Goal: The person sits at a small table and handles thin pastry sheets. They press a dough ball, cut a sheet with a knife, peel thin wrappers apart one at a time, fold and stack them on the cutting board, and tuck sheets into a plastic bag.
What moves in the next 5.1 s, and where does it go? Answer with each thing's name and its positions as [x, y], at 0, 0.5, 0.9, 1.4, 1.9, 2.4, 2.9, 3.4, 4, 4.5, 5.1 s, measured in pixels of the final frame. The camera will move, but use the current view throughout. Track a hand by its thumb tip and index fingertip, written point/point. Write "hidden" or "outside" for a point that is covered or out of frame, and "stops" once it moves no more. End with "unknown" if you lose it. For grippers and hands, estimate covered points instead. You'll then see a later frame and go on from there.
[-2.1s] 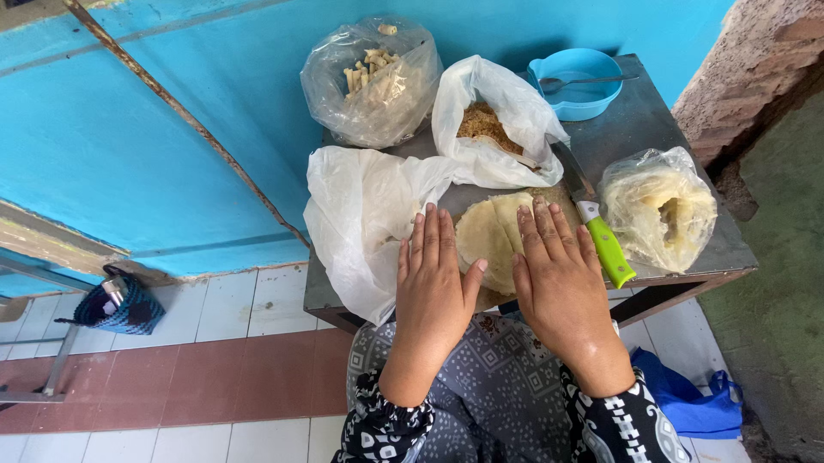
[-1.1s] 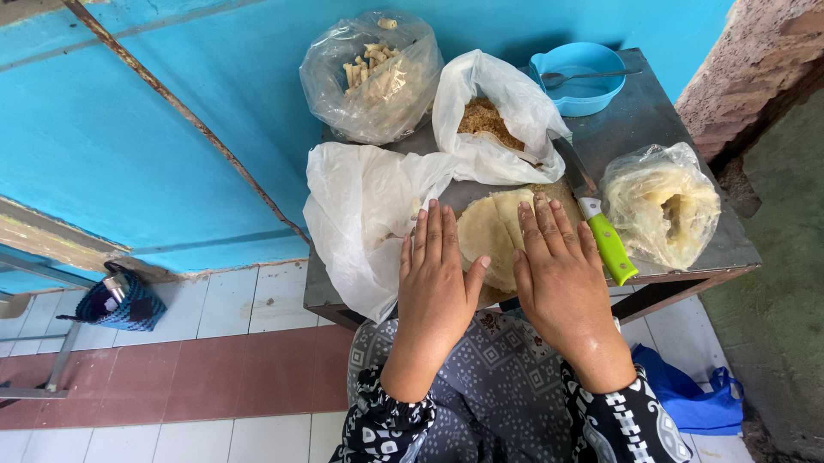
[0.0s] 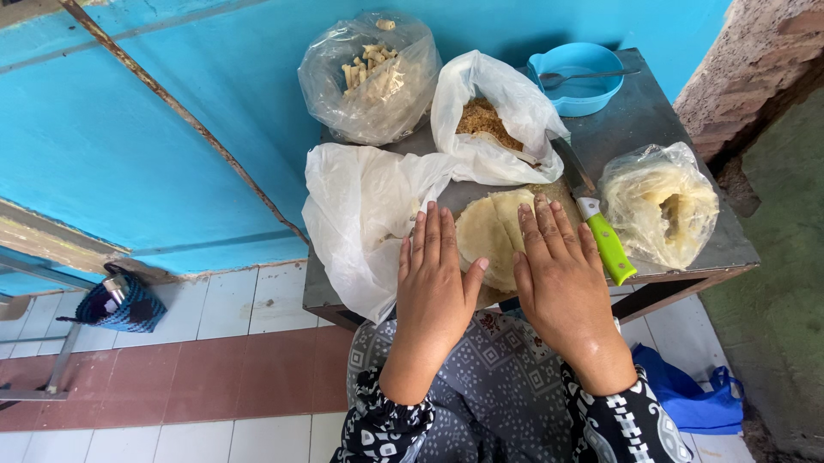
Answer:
knife with green handle: [590, 211] [590, 211] [595, 197] stops
stack of cut pastry sheets: [505, 233] [505, 233] [505, 233] [558, 199] [534, 194] [545, 188] [581, 216] [531, 286] [520, 179] [514, 175] [501, 211]
half-round stack of pastry sheets: [476, 233] [476, 233] [494, 242] [495, 238] [492, 239] [489, 243] [485, 224] [485, 224] hidden hidden hidden
left hand: [486, 259]/[443, 211] [454, 267]/[440, 277] [492, 235]/[465, 210] [502, 216]/[486, 207] [497, 214]/[491, 200] [489, 202]/[484, 197] [540, 289]/[563, 276] [487, 306]/[494, 307] [477, 219]/[491, 177] [485, 209]/[490, 161] [492, 223]/[481, 201]
right hand: [517, 256]/[528, 207] [575, 257]/[581, 250] [601, 245]/[612, 189] [583, 233]/[588, 204] [518, 222]/[521, 190] [556, 232]/[558, 208] [609, 265]/[588, 232] [563, 321]/[554, 302] [518, 282]/[515, 275] [516, 257]/[529, 249] [532, 198]/[527, 183]

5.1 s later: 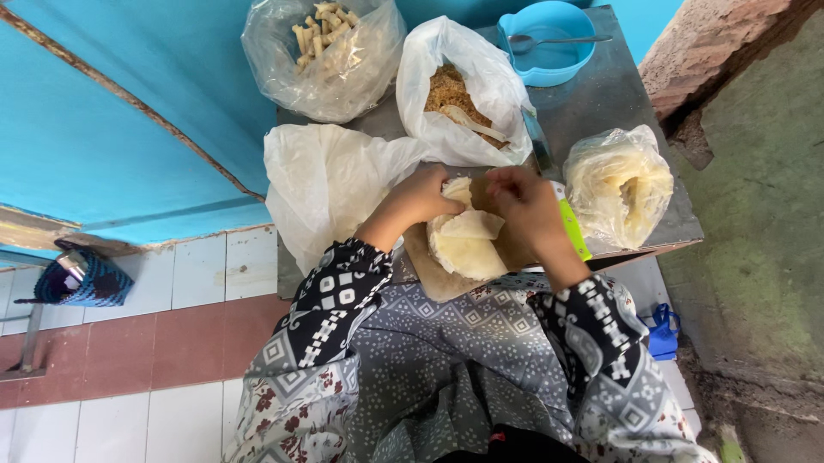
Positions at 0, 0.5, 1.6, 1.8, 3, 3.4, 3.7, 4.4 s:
knife with green handle: [559, 193] [559, 193] [550, 193] [549, 191] [483, 251] [486, 256] [481, 252] [492, 284]
stack of cut pastry sheets: [465, 235] [463, 236] [471, 218] [472, 218] [481, 211] stops
left hand: [460, 209]/[449, 185] [463, 212]/[457, 186] [449, 218]/[434, 196] [446, 218]/[433, 199] [460, 230]/[443, 199] stops
right hand: [498, 189]/[494, 173] [475, 212]/[458, 175] [543, 226]/[547, 204] [556, 227]/[561, 197] [495, 285]/[516, 282] [496, 279]/[512, 278] [496, 284]/[507, 275] [489, 304]/[509, 302]

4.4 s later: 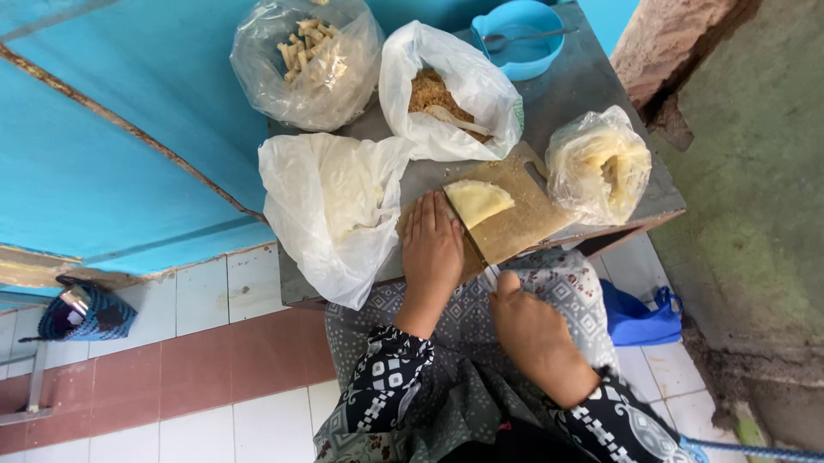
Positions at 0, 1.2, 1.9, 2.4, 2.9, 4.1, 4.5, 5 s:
knife with green handle: [488, 268] [611, 105] [620, 125] stops
stack of cut pastry sheets: [475, 202] [464, 213] [481, 203] [456, 206] [469, 194] stops
white plastic bag of pastry sheets: [332, 211] [332, 211] [332, 211] [331, 203] [311, 205] [310, 213] [311, 211] [324, 208]
left hand: [456, 221]/[436, 192] [459, 223]/[435, 192] [492, 197]/[489, 173] [383, 239]/[350, 216] [208, 214]/[216, 208] [238, 236]/[207, 213] [229, 234]/[204, 216] [315, 239]/[315, 240]
right hand: [488, 287]/[506, 284] [645, 124]/[643, 110] [672, 106]/[666, 98] [451, 187]/[444, 174] [349, 192]/[336, 177] [306, 215]/[311, 201] [332, 219]/[309, 206] [301, 196]/[301, 181]

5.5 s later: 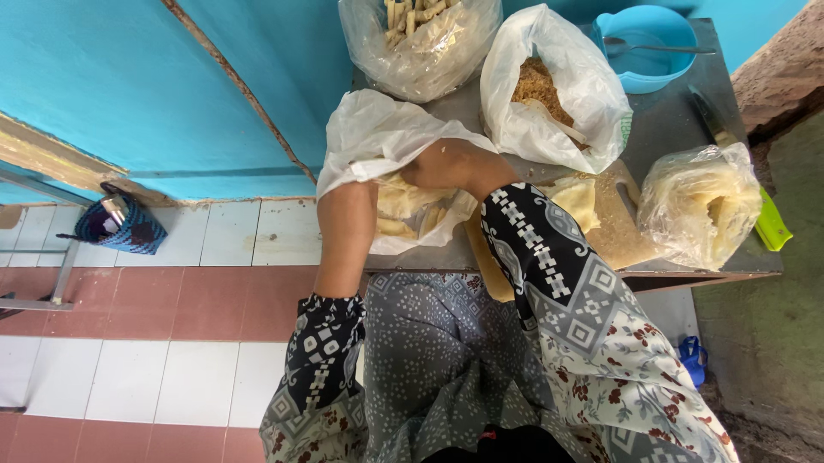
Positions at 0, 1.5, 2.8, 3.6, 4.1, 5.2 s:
white plastic bag of pastry sheets: [397, 168] [405, 174] [402, 172] [399, 171] [399, 168] [397, 150]
left hand: [373, 180]/[369, 184] [381, 137]/[386, 130] [399, 145]/[408, 153] [429, 195]/[421, 186] [428, 169]/[425, 142] [427, 154]/[418, 129]
right hand: [399, 172]/[391, 151] [394, 144]/[384, 130] [406, 142]/[398, 129] [384, 126]/[379, 103] [388, 123]/[385, 102] [384, 93]/[386, 75]

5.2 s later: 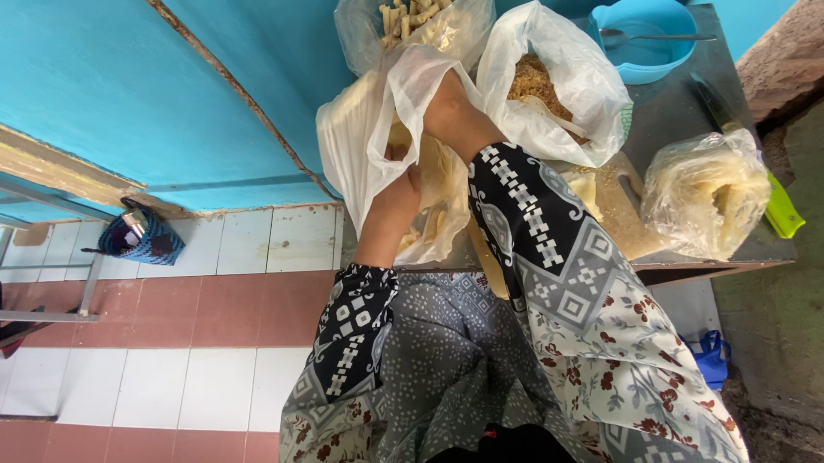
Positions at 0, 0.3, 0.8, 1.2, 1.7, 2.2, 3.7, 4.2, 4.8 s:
stack of cut pastry sheets: [581, 189] [581, 189] [581, 189] [581, 189] [581, 189] [581, 189] [568, 219] [393, 227] hidden
white plastic bag of pastry sheets: [394, 152] [398, 149] [403, 182] [402, 189] [415, 197] [414, 188] [419, 200] [409, 191] [419, 196]
stack of round pastry sheets: hidden hidden hidden hidden [473, 305] [749, 156] [684, 165] stops
left hand: [423, 155]/[413, 131] [417, 137]/[411, 129] [380, 175]/[395, 168] [380, 230]/[401, 218] [399, 283]/[432, 279] [417, 224]/[401, 198] [388, 221]/[380, 184] [345, 203]/[344, 170] [466, 311]/[450, 225]
right hand: [377, 98]/[379, 79] [385, 95]/[389, 75] [399, 220]/[387, 194] [356, 288]/[371, 224] [468, 289]/[460, 277] [771, 181]/[784, 164] [567, 237]/[532, 182] [378, 232]/[358, 196] [400, 241]/[393, 206]

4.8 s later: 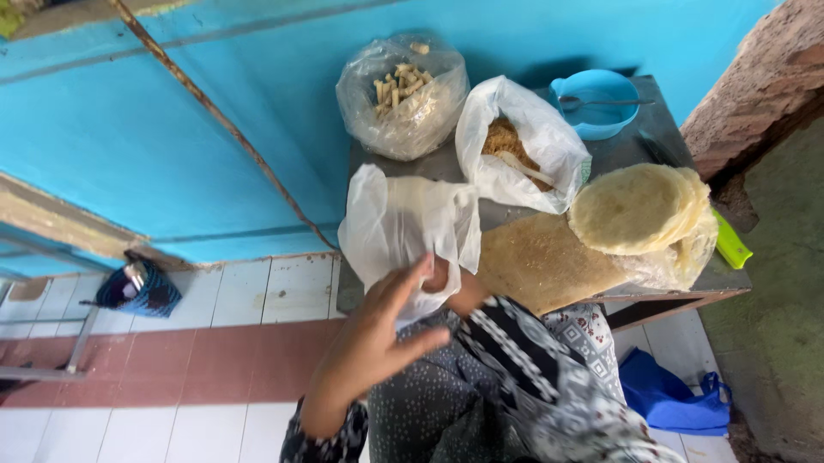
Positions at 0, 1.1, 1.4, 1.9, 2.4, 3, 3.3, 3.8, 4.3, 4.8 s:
white plastic bag of pastry sheets: [409, 239] [410, 254] [410, 254] [410, 254] [410, 254] [410, 254] [396, 227] [398, 236] stops
left hand: [446, 333]/[429, 256] [339, 265]/[338, 258] [339, 260]/[347, 254] [338, 267]/[344, 257] [338, 266]/[343, 258] [480, 284]/[480, 250] [445, 254]/[444, 228] [515, 234]/[492, 199] [550, 245]/[526, 206] [559, 233]/[541, 200]
right hand: [391, 278]/[384, 247] [745, 206]/[724, 227] [749, 210]/[725, 233] [739, 216]/[716, 240] [733, 216]/[710, 238] [523, 250]/[536, 195] [498, 286]/[492, 231] [528, 230]/[554, 185] [657, 189]/[698, 198] [664, 182]/[683, 175]

